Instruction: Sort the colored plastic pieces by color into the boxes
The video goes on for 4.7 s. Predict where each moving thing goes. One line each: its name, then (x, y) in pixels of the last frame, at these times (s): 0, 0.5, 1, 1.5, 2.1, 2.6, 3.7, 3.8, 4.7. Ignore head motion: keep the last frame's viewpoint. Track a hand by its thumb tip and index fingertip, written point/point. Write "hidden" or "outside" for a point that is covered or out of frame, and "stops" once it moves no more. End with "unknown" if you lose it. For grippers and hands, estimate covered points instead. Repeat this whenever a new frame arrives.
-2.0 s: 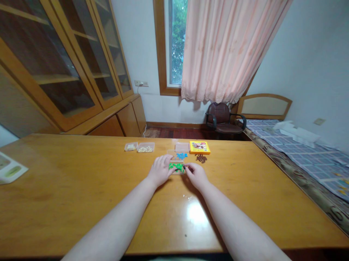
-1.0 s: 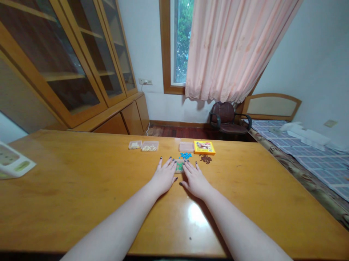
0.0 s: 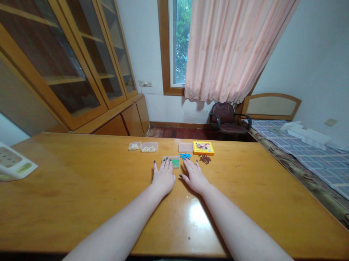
clear plastic box of green pieces: (172, 162) (168, 146) (165, 146) stops
clear hinged plastic box: (185, 147) (185, 147) (189, 147) (186, 145) (161, 166) (159, 165) (179, 165) (177, 166) (176, 166)
pile of blue plastic pieces: (185, 156) (185, 156) (185, 156) (185, 156) (184, 155) hidden (176, 193) stops
left hand: (173, 173)/(172, 161) (168, 151)/(166, 142) (187, 150)/(187, 145) (183, 148)/(182, 140) (155, 172)/(155, 162) (155, 171)/(154, 161) (175, 170)/(175, 160) (174, 169)/(173, 159) (176, 167)/(172, 158)
right hand: (182, 175)/(182, 160) (185, 171)/(185, 159) (190, 165)/(190, 156) (191, 163)/(191, 156) (181, 166)/(187, 156) (174, 160)/(174, 152) (183, 167)/(183, 155) (181, 172)/(181, 157) (180, 167)/(183, 168)

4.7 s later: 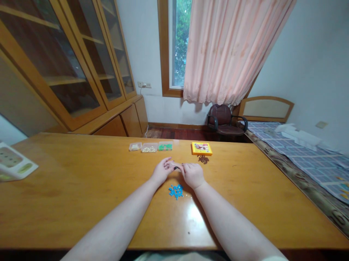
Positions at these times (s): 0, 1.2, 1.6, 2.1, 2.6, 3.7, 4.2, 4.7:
left hand: (176, 167)/(171, 159) (173, 175)/(174, 158) (174, 171)/(175, 163) (172, 170)/(173, 161) (167, 167)/(170, 160) (171, 184)/(171, 186) (170, 182)/(170, 181) (170, 185)/(169, 185)
right hand: (180, 167)/(183, 169) (189, 163)/(188, 157) (184, 171)/(187, 156) (182, 170)/(184, 161) (185, 167)/(188, 155) (180, 186)/(176, 185) (178, 189)/(175, 188) (180, 186)/(178, 187)

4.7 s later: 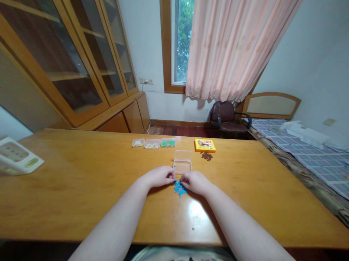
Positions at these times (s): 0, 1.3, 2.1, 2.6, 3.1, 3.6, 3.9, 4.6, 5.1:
left hand: (173, 181)/(173, 181) (177, 178)/(176, 179) (178, 184)/(181, 184) (176, 182)/(177, 183) (175, 167)/(178, 166) (176, 194)/(178, 184) (175, 190)/(177, 186) (176, 181)/(178, 180) (173, 185)/(175, 181)
right hand: (183, 182)/(181, 183) (187, 170)/(185, 170) (186, 181)/(183, 183) (190, 168)/(188, 167) (189, 182)/(186, 183) (189, 174)/(188, 175) (188, 179)/(187, 179) (185, 183)/(182, 184) (186, 177)/(185, 177)

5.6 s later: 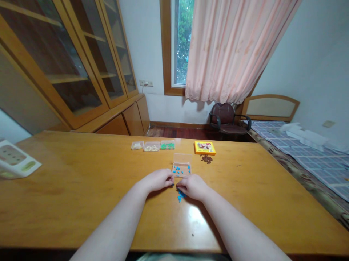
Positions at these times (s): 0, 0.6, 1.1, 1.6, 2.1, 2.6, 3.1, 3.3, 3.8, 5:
pile of blue plastic pieces: (181, 195) (181, 195) (184, 194) (183, 191) (180, 188) stops
left hand: (171, 183)/(172, 184) (178, 191)/(178, 186) (188, 209)/(194, 186) (193, 196)/(201, 186) (174, 181)/(176, 180) (176, 186)/(177, 187) (175, 172)/(178, 171) (176, 178)/(179, 176) (177, 173)/(179, 171) (176, 184)/(177, 184)
right hand: (179, 187)/(178, 189) (188, 172)/(187, 172) (191, 169)/(191, 172) (196, 166)/(194, 170) (188, 178)/(190, 181) (188, 183)/(184, 184) (186, 181)/(185, 183) (185, 182)/(182, 182) (184, 181)/(181, 182) (186, 179)/(185, 182)

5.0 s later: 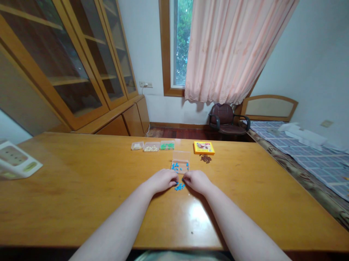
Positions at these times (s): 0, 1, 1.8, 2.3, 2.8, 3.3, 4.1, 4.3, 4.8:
left hand: (175, 184)/(176, 184) (175, 182)/(176, 182) (176, 182)/(177, 180) (174, 167)/(176, 160) (176, 180)/(177, 179) (178, 184)/(181, 178) (180, 181)/(181, 181) (180, 182)/(180, 181) (176, 178)/(177, 178)
right hand: (185, 179)/(185, 181) (185, 179)/(183, 178) (186, 178)/(184, 179) (184, 177)/(185, 179) (187, 170)/(187, 168) (183, 185)/(179, 182) (183, 180)/(181, 180) (183, 181)/(181, 182) (183, 185)/(182, 184)

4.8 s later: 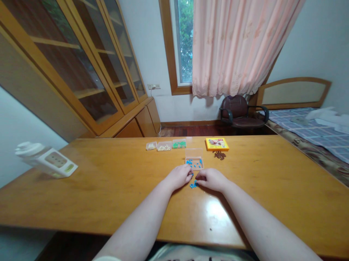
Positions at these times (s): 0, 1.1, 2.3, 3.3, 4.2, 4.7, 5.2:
left hand: (191, 175)/(192, 175) (190, 190)/(191, 184) (193, 185)/(193, 180) (190, 170)/(190, 168) (192, 180)/(191, 179) (194, 180)/(195, 179) (195, 184)/(194, 184)
right hand: (198, 182)/(197, 181) (202, 180)/(199, 182) (200, 179)/(200, 181) (198, 178)/(198, 182) (200, 179)/(198, 179) (219, 164)/(220, 166) (221, 169)/(221, 171)

